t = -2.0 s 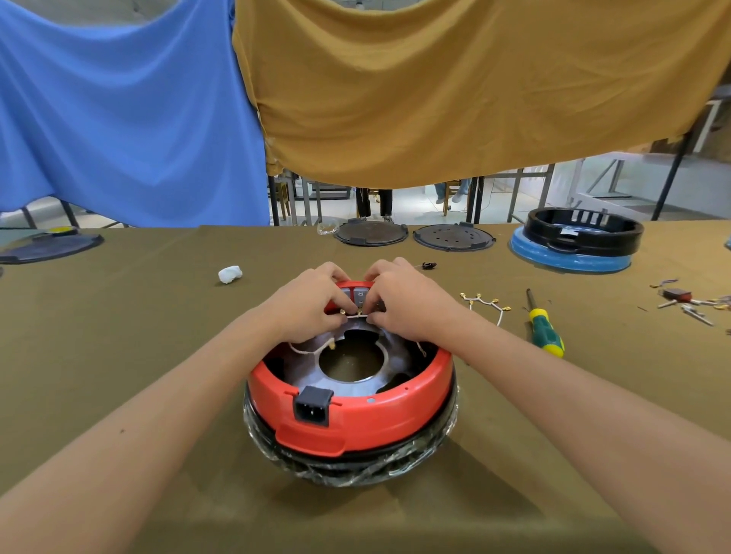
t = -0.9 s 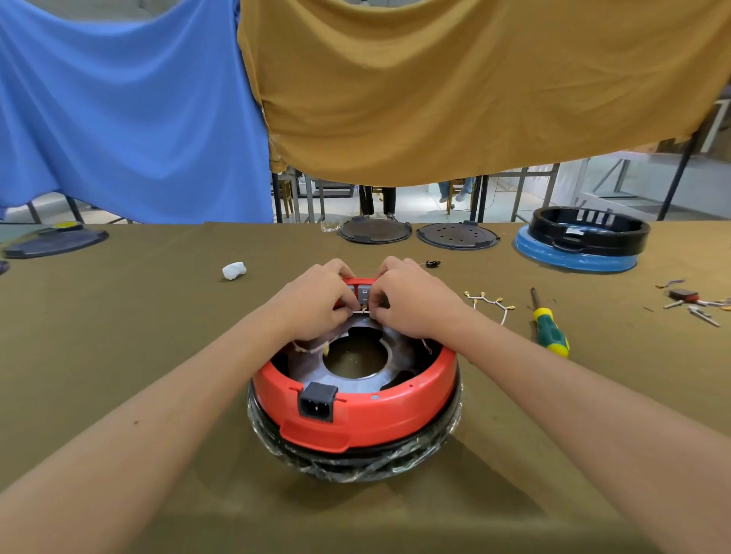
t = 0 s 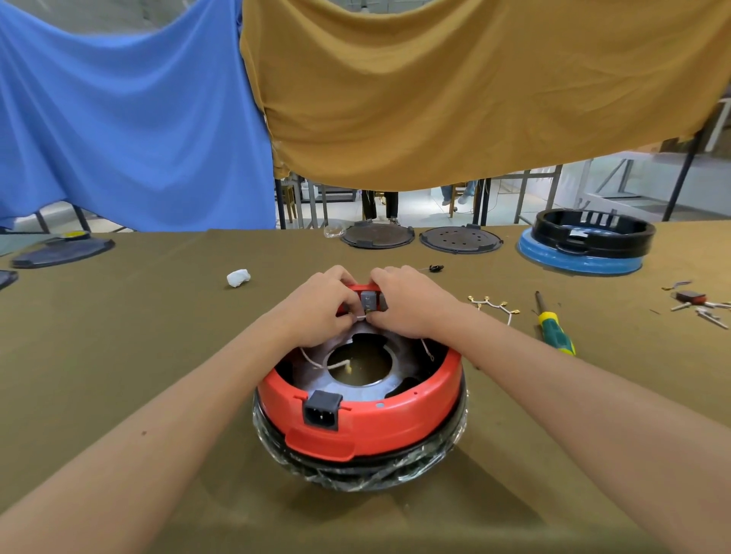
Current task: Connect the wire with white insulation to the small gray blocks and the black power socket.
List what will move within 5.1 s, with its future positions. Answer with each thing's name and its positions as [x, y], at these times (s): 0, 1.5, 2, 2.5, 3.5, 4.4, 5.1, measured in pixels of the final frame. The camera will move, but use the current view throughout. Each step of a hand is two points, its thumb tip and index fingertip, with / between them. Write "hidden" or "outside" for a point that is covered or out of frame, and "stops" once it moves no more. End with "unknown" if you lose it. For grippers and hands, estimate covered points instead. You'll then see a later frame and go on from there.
left hand: [355, 315]/[360, 318] [354, 315]/[362, 318] [330, 297]/[345, 290] [338, 330]/[338, 328] [348, 330]/[350, 330] [345, 323]/[349, 322] [341, 324]/[355, 322]
right hand: [366, 311]/[378, 296] [395, 317]/[368, 287] [389, 313]/[359, 288] [365, 315]/[357, 314] [364, 320]/[348, 311] [362, 319]/[353, 318] [360, 324]/[354, 319]

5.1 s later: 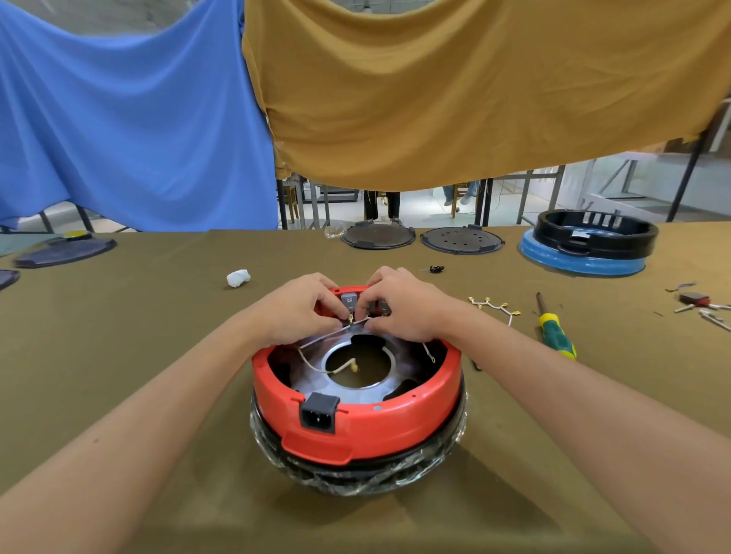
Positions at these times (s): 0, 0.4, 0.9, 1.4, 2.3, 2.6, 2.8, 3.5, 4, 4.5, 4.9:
right hand: [359, 325]/[353, 320] [359, 324]/[354, 320] [362, 321]/[353, 315] [361, 317]/[356, 318] [348, 320]/[349, 288] [348, 315]/[350, 289] [348, 313]/[348, 286] [364, 289]/[354, 281] [365, 302]/[354, 282] [376, 312]/[357, 281] [389, 319]/[363, 283]

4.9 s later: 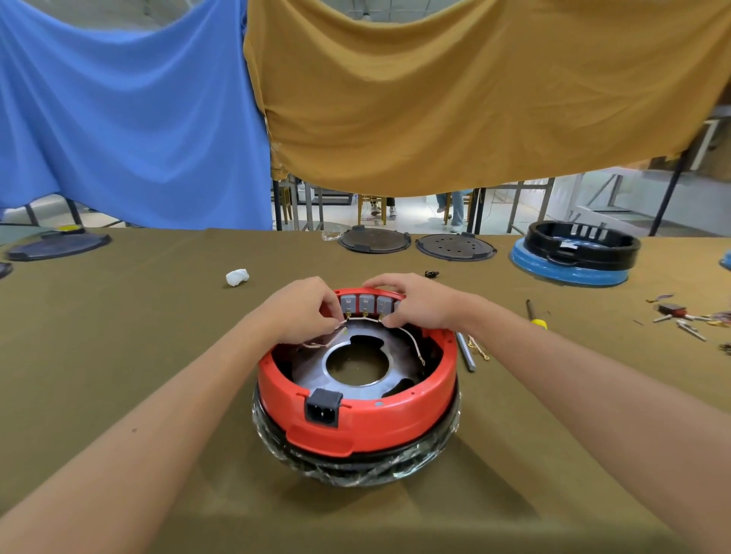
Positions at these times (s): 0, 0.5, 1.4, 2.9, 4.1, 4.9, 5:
round red appliance housing: [358, 387] [357, 386] [358, 378] [380, 376] stops
white wire with several brass terminals: [351, 319] [351, 320] [385, 318] [413, 318] [424, 342] [430, 347] [429, 347]
left hand: [337, 318]/[343, 324] [336, 317]/[341, 325] [295, 306]/[311, 308] [322, 300]/[334, 291] [328, 292]/[331, 291] [317, 300]/[332, 294] [317, 299]/[332, 292]
right hand: [387, 321]/[363, 286] [400, 326]/[373, 287] [423, 309]/[423, 269] [347, 273]/[342, 286] [340, 290]/[336, 301] [345, 303]/[344, 316] [344, 305]/[344, 319]

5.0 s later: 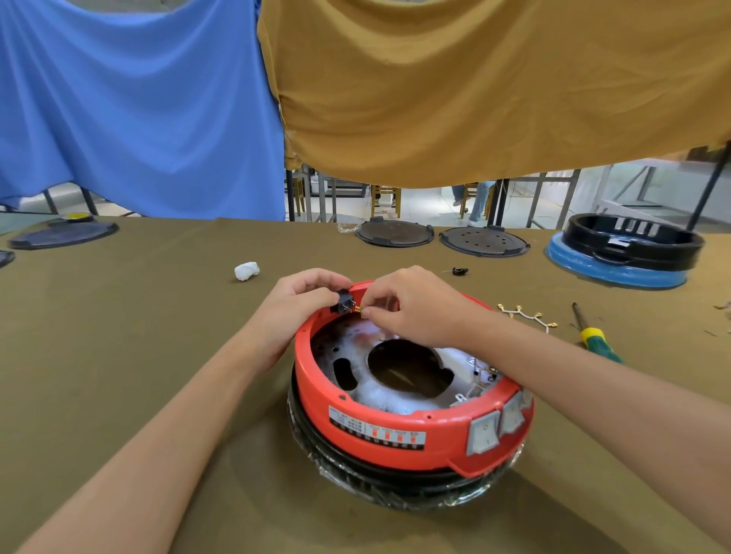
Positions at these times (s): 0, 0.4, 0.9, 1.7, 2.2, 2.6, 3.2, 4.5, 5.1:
white wire with several brass terminals: [469, 360] [470, 359] [472, 364] [475, 379] [476, 375] [474, 374] [476, 363] [474, 354] [472, 352]
right hand: [368, 307]/[367, 323] [366, 308]/[369, 324] [364, 309]/[373, 327] [351, 304]/[368, 318] [355, 309]/[358, 320] [353, 303]/[358, 318] [357, 314]/[367, 327] [378, 316]/[383, 301] [372, 320]/[374, 307]

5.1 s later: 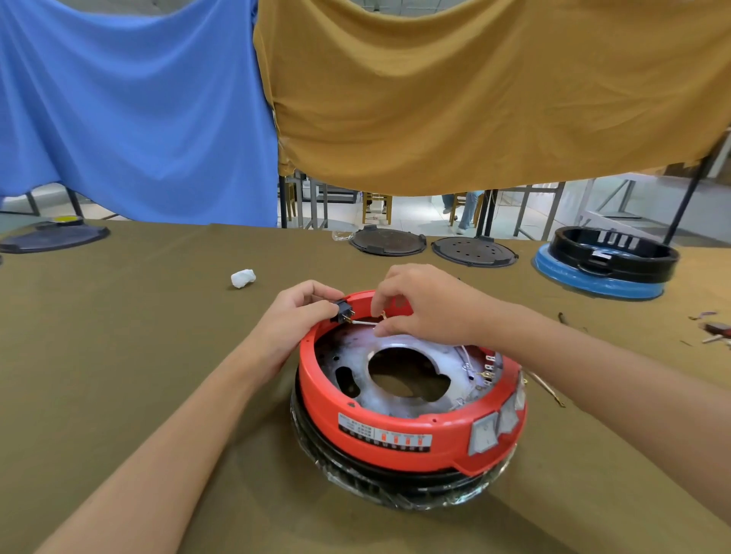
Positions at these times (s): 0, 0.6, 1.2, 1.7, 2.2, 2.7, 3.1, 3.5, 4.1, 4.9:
round red appliance housing: [408, 397] [407, 397] [406, 398] [404, 397] [380, 383] stops
white wire with several brass terminals: [466, 361] [471, 375] [469, 365] [469, 396] [456, 337] stops
short white wire with brass ends: hidden hidden hidden hidden [508, 351] [496, 329] [498, 319] [500, 346] [505, 342] [524, 317]
left hand: [333, 311]/[342, 305] [334, 311]/[343, 304] [333, 310]/[343, 304] [332, 312]/[343, 304] [309, 302]/[313, 290] [311, 301]/[317, 293] [312, 305]/[320, 296] [311, 306]/[321, 297] [311, 307]/[322, 297] [306, 306]/[315, 297]
right hand: [371, 329]/[372, 317] [370, 387]/[381, 386] [380, 362]/[391, 368] [377, 403]/[392, 400] [506, 295]/[506, 301] [509, 323]/[509, 330] [507, 315]/[503, 317] [488, 344]/[497, 345] [503, 341]/[501, 350] [507, 293]/[498, 304]

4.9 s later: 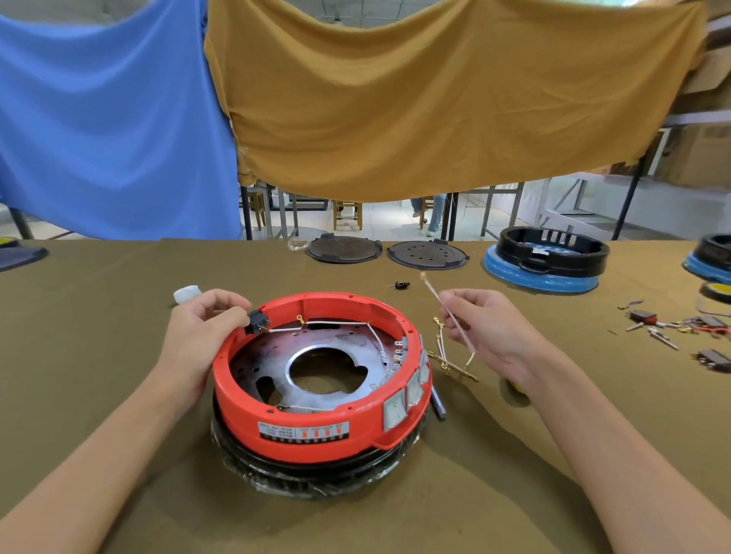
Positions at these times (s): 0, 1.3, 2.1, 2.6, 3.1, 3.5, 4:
round red appliance housing: [321, 392] [326, 407] [324, 410] [320, 390] [332, 409] [326, 412] [326, 412]
short white wire with brass ends: [452, 319] [423, 312] [403, 309] [419, 327] [400, 350] [352, 339] [375, 326]
left hand: [242, 320]/[248, 312] [255, 324]/[259, 334] [254, 327]/[264, 329] [249, 322]/[245, 326] [265, 322]/[252, 332] [344, 306]/[334, 307] [374, 319]/[376, 333]
right hand: [439, 296]/[432, 307] [423, 294]/[427, 298] [432, 292]/[424, 291] [428, 298]/[415, 289] [414, 297]/[408, 288] [391, 294]/[390, 291] [398, 296]/[386, 284]

